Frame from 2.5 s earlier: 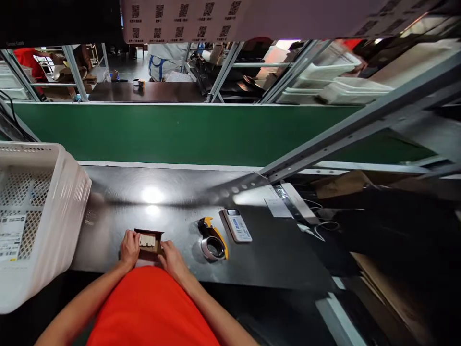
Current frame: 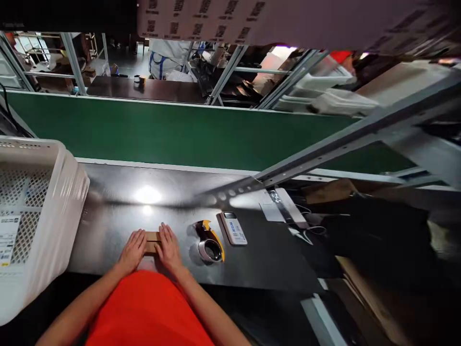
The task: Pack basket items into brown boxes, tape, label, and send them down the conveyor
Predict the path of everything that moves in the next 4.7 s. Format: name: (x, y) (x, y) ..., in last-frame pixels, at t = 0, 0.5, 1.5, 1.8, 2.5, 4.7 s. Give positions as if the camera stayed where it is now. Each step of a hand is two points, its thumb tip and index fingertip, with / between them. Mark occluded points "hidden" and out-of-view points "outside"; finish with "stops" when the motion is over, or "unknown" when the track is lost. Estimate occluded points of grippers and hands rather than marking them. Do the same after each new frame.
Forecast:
small brown cardboard box: (151, 243) (149, 249) (140, 269) (139, 267) hidden (150, 251)
yellow tape dispenser: (210, 242) (208, 242) (151, 253) (151, 252) (149, 251) (171, 253)
left hand: (143, 248)/(147, 235) (138, 254)/(146, 241) (133, 243)/(141, 251) (135, 243)/(137, 253) unknown
right hand: (157, 245)/(156, 230) (217, 249)/(216, 240) (163, 266)/(156, 254) (165, 266)/(148, 251) (163, 262)/(145, 247) (184, 263)/(167, 251)

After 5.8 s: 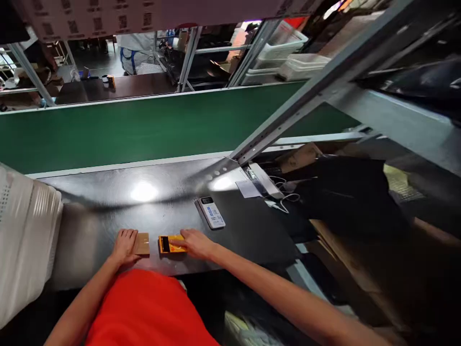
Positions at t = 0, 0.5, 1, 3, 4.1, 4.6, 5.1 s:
small brown cardboard box: (140, 245) (125, 238) hidden (131, 231) stops
yellow tape dispenser: (172, 245) (151, 238) (167, 224) hidden (186, 226) stops
white shipping label: outside outside outside (88, 237) (126, 268) (123, 259) (132, 262)
left hand: (142, 257)/(139, 233) (127, 251)/(127, 228) unknown
right hand: (188, 249)/(173, 243) (169, 245)/(154, 236) (175, 234)/(163, 218) (102, 233)/(94, 232) unknown

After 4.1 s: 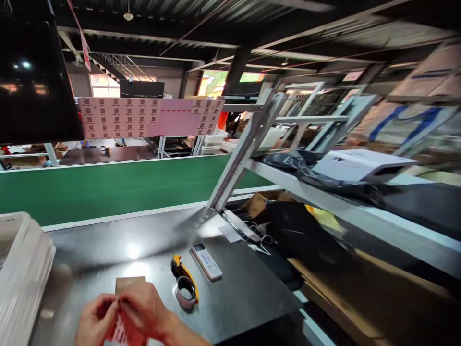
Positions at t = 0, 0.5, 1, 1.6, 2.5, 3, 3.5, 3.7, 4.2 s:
white shipping label: (127, 332) (123, 319) (132, 322) (122, 327) (118, 331) (115, 335) (119, 330) (130, 294) (128, 296)
left hand: (117, 300)/(121, 302) (123, 303)/(129, 308) unknown

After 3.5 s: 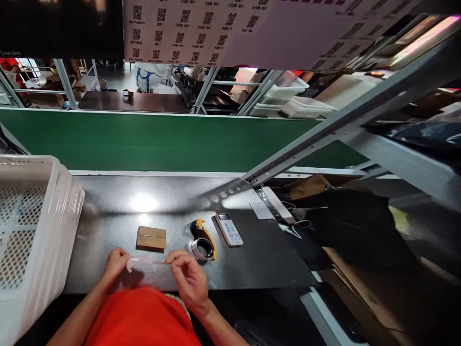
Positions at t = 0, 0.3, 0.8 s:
white shipping label: (149, 272) (156, 244) (152, 241)
left hand: (130, 256)/(126, 262) (131, 264)/(136, 261) (134, 260)/(141, 257)
right hand: (173, 260)/(172, 262) (162, 229)/(166, 226) (160, 230)/(157, 222)

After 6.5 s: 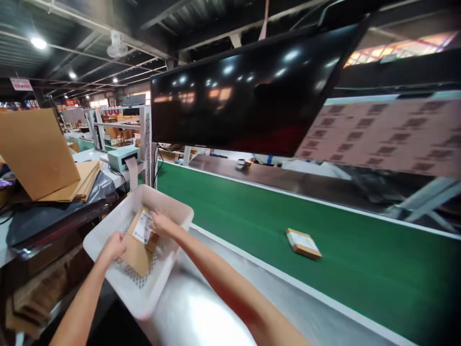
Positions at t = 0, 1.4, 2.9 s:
second brown cardboard box: (137, 246) outside outside
second white shipping label: (144, 227) (146, 248) (146, 248)
left hand: (120, 246)/(123, 242) outside outside
right hand: (148, 225)/(148, 219) outside outside

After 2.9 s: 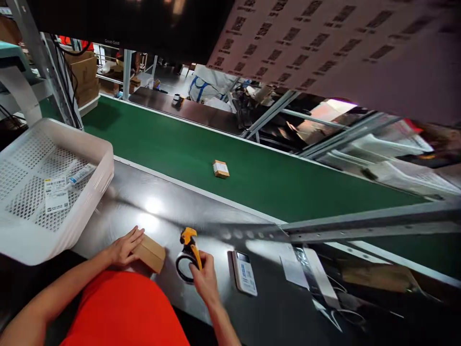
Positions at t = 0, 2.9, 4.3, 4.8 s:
yellow tape dispenser: (189, 255) (186, 282) hidden hidden
second brown cardboard box: (148, 253) (148, 256) (158, 252) (155, 247)
left hand: (138, 257)/(146, 236) (143, 229)/(136, 237) (146, 263)/(141, 224) (76, 176)/(81, 169)
right hand: (192, 263)/(194, 256) (204, 303)/(188, 281) unknown

